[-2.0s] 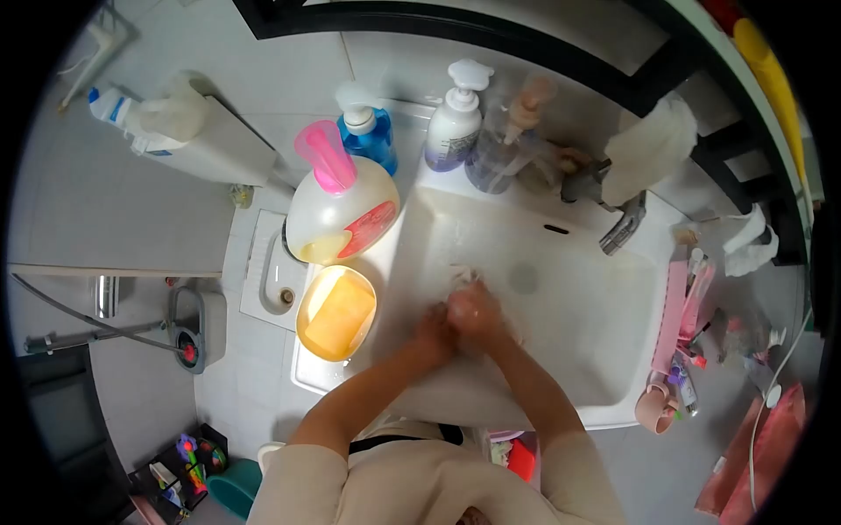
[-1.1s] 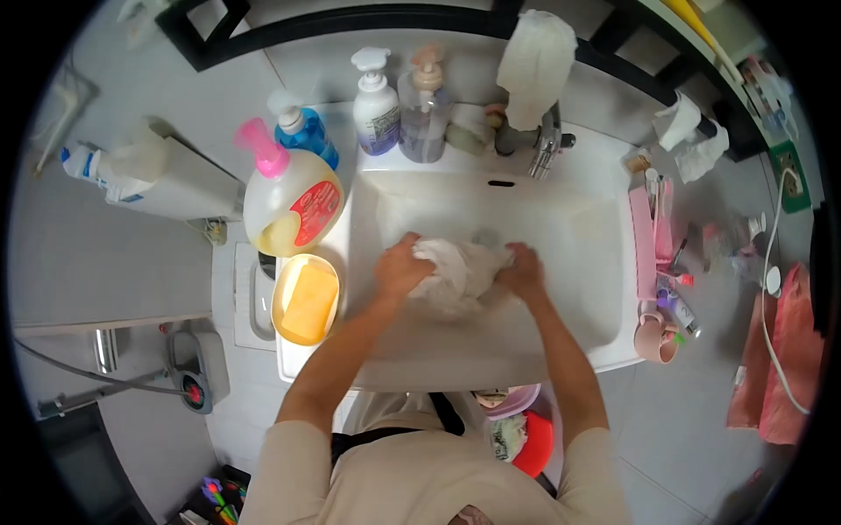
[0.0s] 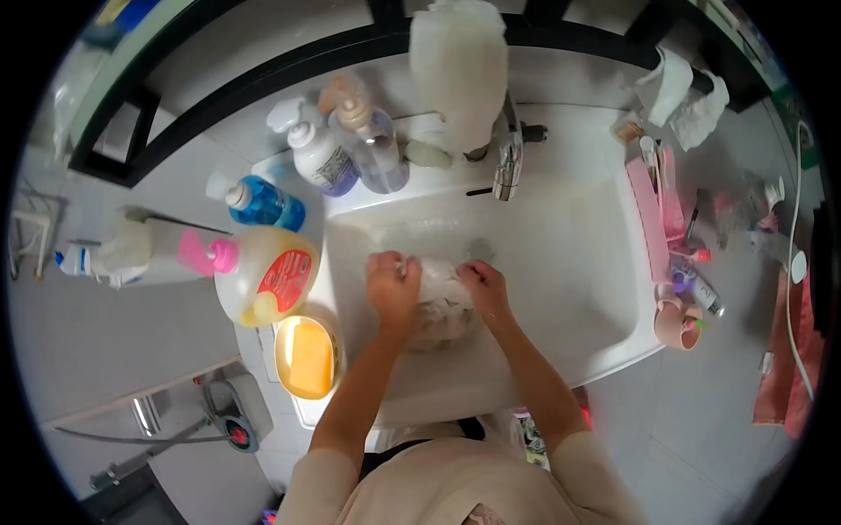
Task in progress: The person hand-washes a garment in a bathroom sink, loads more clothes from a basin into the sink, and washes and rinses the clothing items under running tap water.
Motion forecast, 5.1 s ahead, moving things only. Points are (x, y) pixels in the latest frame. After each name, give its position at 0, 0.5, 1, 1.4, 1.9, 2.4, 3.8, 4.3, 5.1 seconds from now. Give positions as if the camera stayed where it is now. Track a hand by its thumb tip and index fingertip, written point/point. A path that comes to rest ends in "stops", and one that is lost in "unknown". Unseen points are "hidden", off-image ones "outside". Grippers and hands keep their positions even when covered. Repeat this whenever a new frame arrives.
off-white garment: (440, 304) (443, 307) (441, 305) (455, 290) (473, 284) (461, 264) (485, 270) (453, 296) (446, 301)
left hand: (412, 264)/(403, 255) (433, 268)/(430, 258) (405, 287)/(401, 267) (463, 299)/(438, 247) (381, 250)/(371, 218) (417, 252)/(385, 232) (450, 257)/(446, 258) (455, 335)/(458, 302) (447, 334)/(442, 301)
right hand: (457, 275)/(458, 270) (441, 270)/(440, 256) (469, 265)/(469, 264) (499, 296)/(499, 290) (570, 251)/(567, 249) (525, 273)/(535, 252) (515, 249)/(514, 234) (459, 255)/(478, 239) (443, 242)/(459, 231)

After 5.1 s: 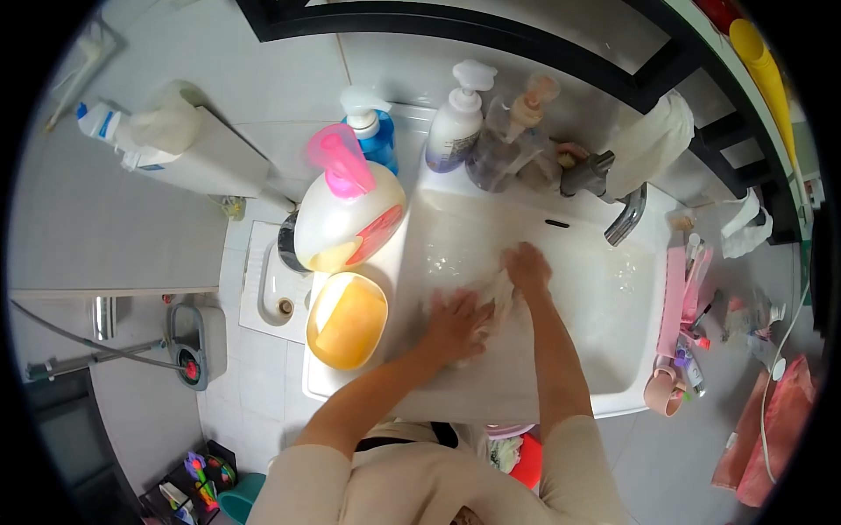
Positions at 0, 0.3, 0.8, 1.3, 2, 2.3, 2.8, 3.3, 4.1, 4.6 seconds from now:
off-white garment: (489, 310) (475, 312) (485, 311) (493, 290) (485, 281) (477, 284) (481, 302) (488, 291) (479, 293) (496, 295)
left hand: (481, 341)/(488, 308) (477, 348)/(483, 315) (481, 338)/(483, 314) (483, 338)/(489, 317) (482, 311)/(479, 304) (479, 305)/(479, 297) (473, 301)/(471, 291) (483, 310)/(480, 300) (489, 316)/(482, 291) (488, 323)/(491, 293)
right hand: (504, 255)/(518, 250) (473, 297)/(477, 280) (475, 280)/(485, 270) (521, 286)/(527, 285) (486, 241)/(492, 232) (468, 245)/(471, 226) (486, 306)/(489, 292) (484, 252)/(500, 234) (475, 293)/(484, 288) (506, 251)/(513, 249)

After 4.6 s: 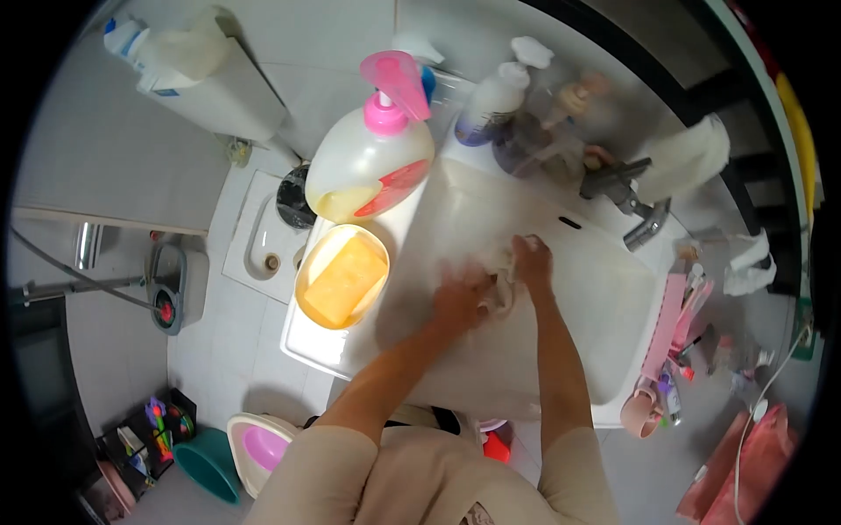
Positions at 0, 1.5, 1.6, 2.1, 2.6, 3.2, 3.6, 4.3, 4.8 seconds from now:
off-white garment: (497, 282) (506, 292) (516, 290) (511, 275) (502, 260) (520, 308) (616, 307) (509, 274) (516, 282)
left hand: (484, 309)/(493, 278) (531, 292)/(529, 272) (555, 325)/(554, 312) (491, 256)/(493, 219) (485, 265)/(504, 238) (480, 313)/(492, 265) (563, 305)/(555, 274) (513, 269)/(517, 249) (515, 277)/(525, 249)
right hand: (515, 240)/(521, 240) (555, 283)/(526, 271) (558, 285)/(532, 273) (549, 294)/(574, 274) (509, 273)/(524, 248) (551, 322)/(563, 301) (655, 336)/(683, 302) (521, 267)/(533, 256) (527, 272)/(539, 259)

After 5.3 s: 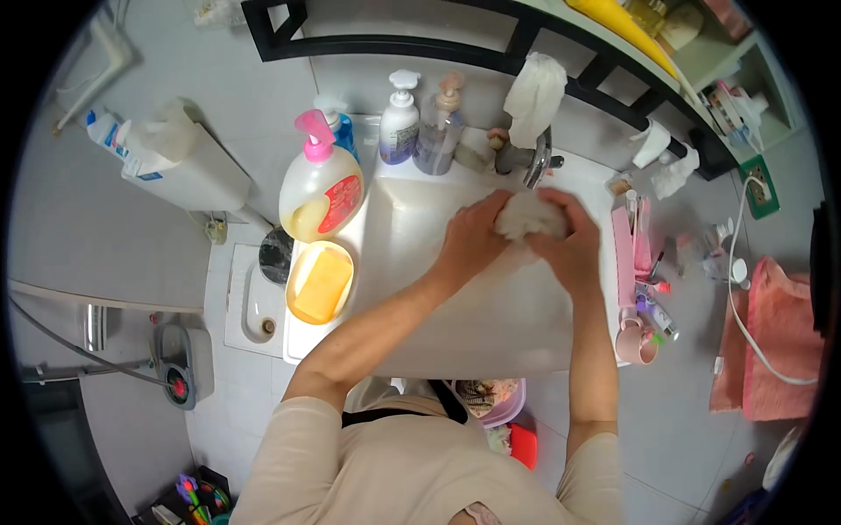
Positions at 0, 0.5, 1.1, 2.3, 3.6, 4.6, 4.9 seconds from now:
off-white garment: (528, 219) (477, 253) (464, 257) (483, 280) (470, 286) (493, 302) (499, 309)
left hand: (516, 232)/(511, 200) (467, 262)/(463, 227) (463, 238)/(462, 224) (435, 216)/(468, 215) (464, 273)/(468, 255) (510, 317)/(535, 312) (515, 345)/(535, 345)
right hand: (530, 238)/(540, 195) (487, 252)/(508, 222) (470, 241)/(474, 236) (515, 323)/(520, 280) (501, 241)/(487, 236) (508, 261)/(502, 260) (495, 281)/(495, 280)

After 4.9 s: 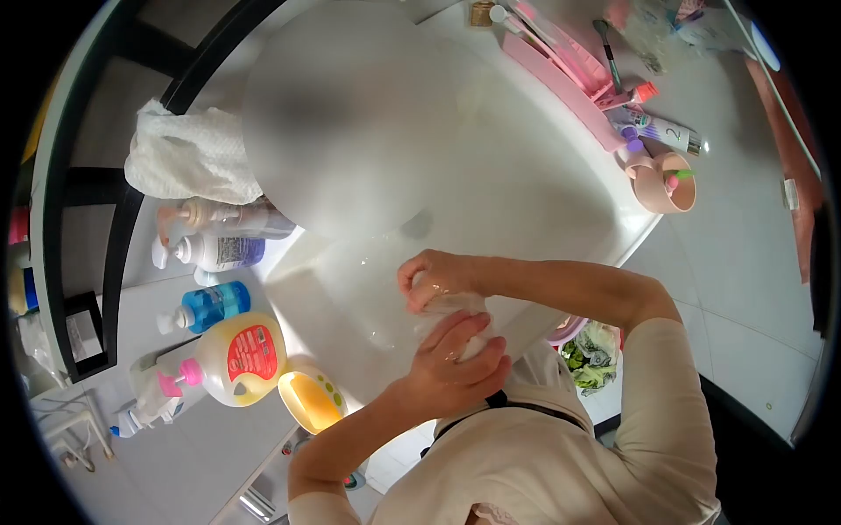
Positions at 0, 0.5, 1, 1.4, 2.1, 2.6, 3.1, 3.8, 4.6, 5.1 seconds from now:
off-white garment: (453, 315) (449, 308) (446, 279) (531, 296) (550, 292) stops
left hand: (487, 366)/(504, 364) (501, 355)/(504, 351) (502, 361)/(505, 360) (546, 383)/(541, 356) (552, 332)/(553, 321) (424, 245)/(418, 236) (418, 236)/(416, 229) (416, 239)/(410, 217) (433, 335)/(410, 306) (423, 374)/(417, 372)
right hand: (415, 310)/(418, 301) (426, 305)/(425, 301) (431, 297)/(430, 287) (603, 300)/(602, 289) (609, 305)/(613, 293) (439, 244)/(431, 233) (428, 238)/(425, 230) (424, 239)/(427, 233) (490, 264)/(491, 253) (495, 280)/(499, 270)

